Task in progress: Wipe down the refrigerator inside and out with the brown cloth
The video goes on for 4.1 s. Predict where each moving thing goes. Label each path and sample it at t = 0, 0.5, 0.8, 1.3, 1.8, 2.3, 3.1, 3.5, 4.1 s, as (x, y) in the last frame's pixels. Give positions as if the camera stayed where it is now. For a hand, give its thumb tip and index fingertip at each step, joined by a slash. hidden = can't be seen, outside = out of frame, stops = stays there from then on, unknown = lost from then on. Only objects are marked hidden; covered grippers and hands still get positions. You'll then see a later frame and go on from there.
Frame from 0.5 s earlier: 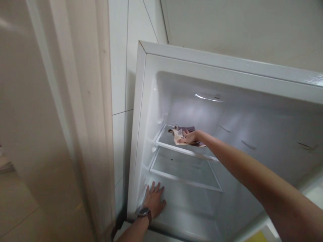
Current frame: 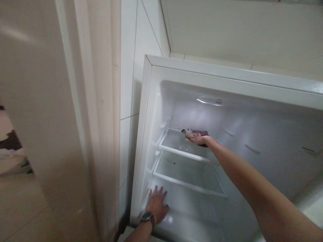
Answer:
brown patterned cloth: (195, 136) (200, 137) (210, 138) stops
right hand: (188, 139)/(191, 135) (198, 139)/(201, 135) (184, 129)/(178, 124) (181, 128)/(176, 124) (182, 126)/(177, 121) (183, 123)/(179, 116) (184, 125)/(179, 118) (188, 126)/(182, 119) (186, 126)/(182, 119)

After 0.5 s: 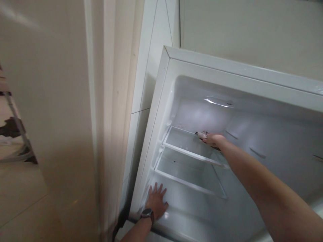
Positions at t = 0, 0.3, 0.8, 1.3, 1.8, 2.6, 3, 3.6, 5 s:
brown patterned cloth: (206, 138) (216, 139) stops
right hand: (201, 140)/(204, 136) (187, 129)/(181, 123) (185, 128)/(180, 123) (186, 125)/(181, 120) (187, 122)/(183, 115) (188, 124)/(183, 117) (191, 126)/(186, 118) (190, 126)/(186, 118) (190, 123)/(188, 120)

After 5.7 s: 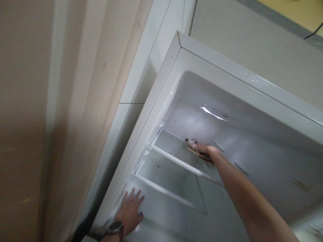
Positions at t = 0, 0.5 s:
brown patterned cloth: (199, 150) (170, 138)
right hand: (193, 146)/(196, 144) (160, 139)/(164, 132)

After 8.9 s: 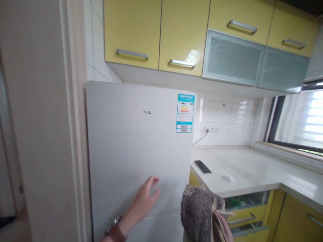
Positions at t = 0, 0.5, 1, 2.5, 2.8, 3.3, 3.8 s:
brown patterned cloth: hidden (176, 149) (182, 95) (184, 92) stops
white refrigerator door: (139, 153) (131, 145) stops
left hand: (160, 191)/(159, 182) (126, 81)/(121, 83) (121, 78)/(109, 87) (116, 81)/(109, 83) stops

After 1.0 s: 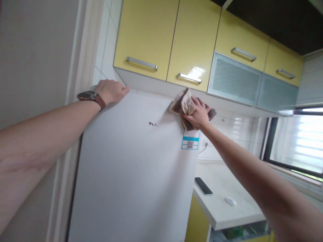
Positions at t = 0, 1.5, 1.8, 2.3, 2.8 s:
right hand: (181, 115)/(187, 106) (183, 100)/(189, 102) stops

